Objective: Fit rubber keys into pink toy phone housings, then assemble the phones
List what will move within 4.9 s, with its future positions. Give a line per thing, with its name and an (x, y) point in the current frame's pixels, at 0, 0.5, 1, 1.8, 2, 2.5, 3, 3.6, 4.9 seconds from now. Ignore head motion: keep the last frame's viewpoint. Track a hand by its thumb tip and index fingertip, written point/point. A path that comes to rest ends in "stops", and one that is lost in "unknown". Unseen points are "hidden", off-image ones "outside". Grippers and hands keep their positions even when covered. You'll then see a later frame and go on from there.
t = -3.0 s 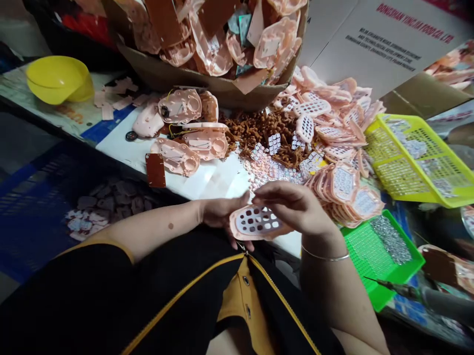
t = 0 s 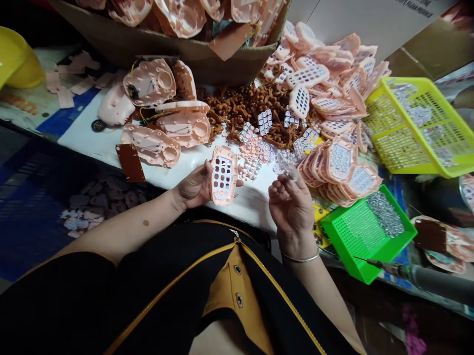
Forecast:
white rubber keypad: (286, 165) (260, 173) (259, 170) (258, 171) (246, 174) (225, 175) (225, 176) (227, 178) hidden
left hand: (212, 159)/(234, 164) (212, 164)/(234, 164) (208, 176)/(238, 169) (211, 165)/(235, 167) (214, 167)/(236, 171) (215, 168)/(240, 167) (220, 174)/(241, 169) (225, 173)/(243, 170) (224, 169)/(241, 170)
right hand: (289, 178)/(287, 172) (272, 176)/(266, 181) (258, 178)/(266, 178) (260, 179)/(265, 176) (249, 184)/(246, 172) (221, 203)/(222, 179) (216, 212)/(221, 173) (214, 210)/(220, 175) (303, 99)/(320, 86)

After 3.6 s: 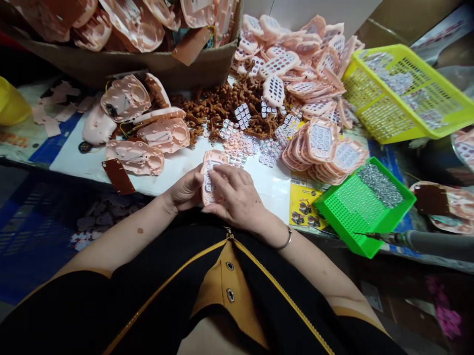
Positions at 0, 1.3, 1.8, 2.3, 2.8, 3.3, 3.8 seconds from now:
pink toy phone housing: (213, 177) hidden hidden (326, 137) stops
pink toy phone housing: (273, 91) (273, 91) (277, 89) (210, 180) (205, 171) stops
white rubber keypad: (210, 177) hidden hidden (326, 137) stops
left hand: (201, 172)/(225, 166) (203, 168)/(222, 167) (200, 172)/(220, 171) (193, 153)/(224, 169) (190, 153)/(217, 161) (192, 164)/(210, 161) (188, 165)/(214, 161)
right hand: (202, 209)/(203, 175) (271, 90)/(286, 75) (282, 90)/(291, 72) unknown

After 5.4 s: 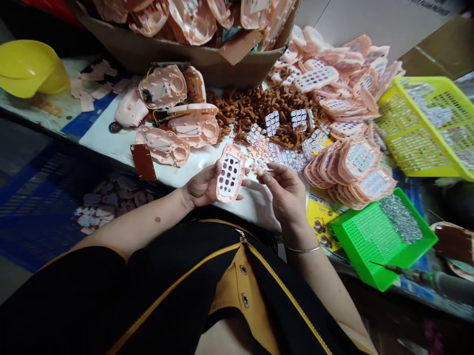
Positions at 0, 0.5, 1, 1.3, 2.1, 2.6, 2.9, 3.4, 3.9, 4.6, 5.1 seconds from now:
white rubber keypad: hidden hidden hidden hidden hidden hidden hidden hidden hidden (268, 164) (286, 171)
small pink key strip: (261, 170) (230, 189) (224, 188) hidden hidden hidden hidden hidden hidden hidden hidden
left hand: (221, 164)/(241, 164) (227, 161)/(245, 162) (223, 154)/(244, 164) (226, 163)/(242, 166) (224, 173)/(243, 164) (221, 159)/(242, 158) (220, 156)/(240, 157) (223, 162)/(244, 160) (223, 166)/(248, 164) (221, 163)/(245, 160) (219, 166)/(245, 162)
right hand: (262, 176)/(267, 171) (238, 190)/(228, 192) (226, 207)/(222, 192) (231, 205)/(226, 193) (265, 153)/(263, 150) (257, 192)/(252, 190) (260, 192)/(254, 190) (274, 177)/(266, 170) (268, 166)/(263, 161) (277, 176)/(277, 165) (282, 182)/(280, 179)

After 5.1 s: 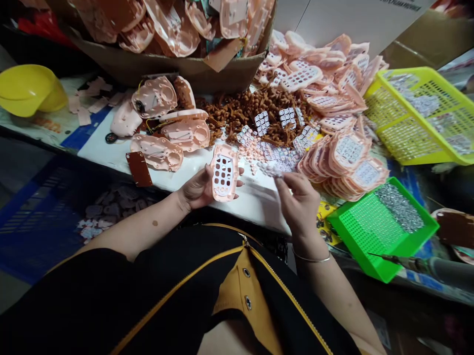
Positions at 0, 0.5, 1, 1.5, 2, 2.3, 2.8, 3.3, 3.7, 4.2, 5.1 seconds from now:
pink toy phone housing: (224, 173) (227, 175) (228, 176) (228, 177) (267, 176) (332, 168) hidden hidden hidden hidden (370, 173)
white rubber keypad: (277, 168) (255, 169) (227, 172) (225, 171) (268, 177) (333, 168) hidden hidden hidden hidden hidden
left hand: (209, 166)/(237, 162) (217, 173)/(237, 165) (215, 176)/(240, 164) (218, 175)/(243, 161) (223, 161)/(245, 162) (220, 155)/(239, 162) (220, 154)/(240, 160) (230, 156)/(242, 164) (231, 153)/(241, 166) (233, 154)/(244, 170) (225, 154)/(235, 160)
right hand: (274, 179)/(272, 177) (260, 180)/(264, 176) (233, 192)/(223, 182) (224, 202)/(220, 174) (286, 186)/(270, 160) (342, 185)/(345, 144) (356, 174)/(357, 166) (309, 127)/(308, 125) (277, 117)/(280, 102) (321, 105)/(321, 106) (270, 152)/(268, 149)

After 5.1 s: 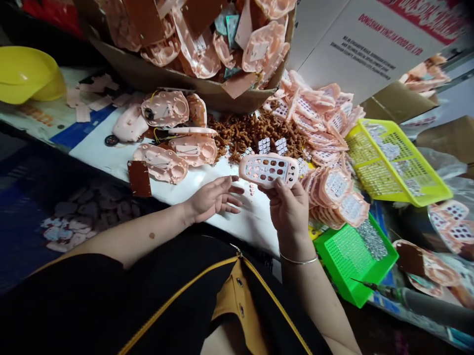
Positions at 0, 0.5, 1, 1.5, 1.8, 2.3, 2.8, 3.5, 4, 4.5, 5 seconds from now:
pink toy phone housing: (269, 171) (217, 186) (221, 188) (241, 206) (246, 215) (235, 204) (233, 200) (232, 200) (236, 202) (232, 205) (234, 207)
white rubber keypad: hidden hidden hidden hidden hidden hidden hidden hidden (278, 187) (281, 191) (272, 196)
small pink key strip: hidden hidden (249, 182) (249, 203) (243, 219) (247, 213) hidden hidden hidden hidden hidden
left hand: (234, 176)/(240, 181) (213, 166)/(232, 174) (215, 167)/(238, 179) (244, 227)/(252, 190) (243, 214)/(254, 189) (226, 203)/(246, 182) (219, 170)/(248, 183) (214, 167)/(249, 183) (226, 169)/(249, 188) (225, 172)/(247, 189) (224, 171)/(245, 188)
right hand: (276, 181)/(274, 177) (262, 202)/(255, 192) (253, 190)/(247, 189) (254, 202)/(249, 205) (247, 220)/(243, 224) (250, 219)/(245, 217) (227, 221)/(226, 220) (276, 197)/(272, 190) (274, 199)/(274, 193) (284, 199)/(285, 192) (277, 203)/(278, 197)

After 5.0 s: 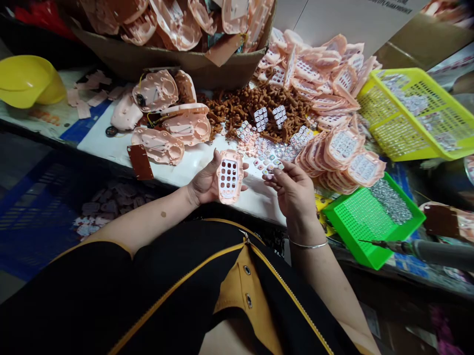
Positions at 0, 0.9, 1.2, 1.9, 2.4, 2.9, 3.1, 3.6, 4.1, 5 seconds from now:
pink toy phone housing: (230, 177) (231, 178) (232, 180) (250, 168) (337, 153) (370, 160) (369, 161) (367, 166) stops
pink toy phone housing: hidden hidden hidden hidden hidden hidden hidden hidden (338, 99) (286, 98)
white rubber keypad: (270, 165) (261, 174) (234, 176) (248, 167) hidden hidden hidden hidden hidden hidden
left hand: (217, 145)/(241, 159) (217, 146)/(243, 163) (221, 148)/(245, 167) (213, 143)/(244, 159) (225, 148)/(246, 158) (233, 150)/(248, 160) (239, 155)/(249, 162) (237, 153)/(246, 161) (236, 160)/(246, 164) (241, 151)/(246, 163)
right hand: (275, 170)/(277, 165) (261, 181)/(253, 176) (244, 185)/(233, 177) (251, 187)/(242, 177) (327, 180)/(334, 159) (360, 167)/(355, 161) (357, 138)/(352, 135) (318, 123)/(323, 91) (335, 113)/(325, 98) (307, 112)/(289, 101)

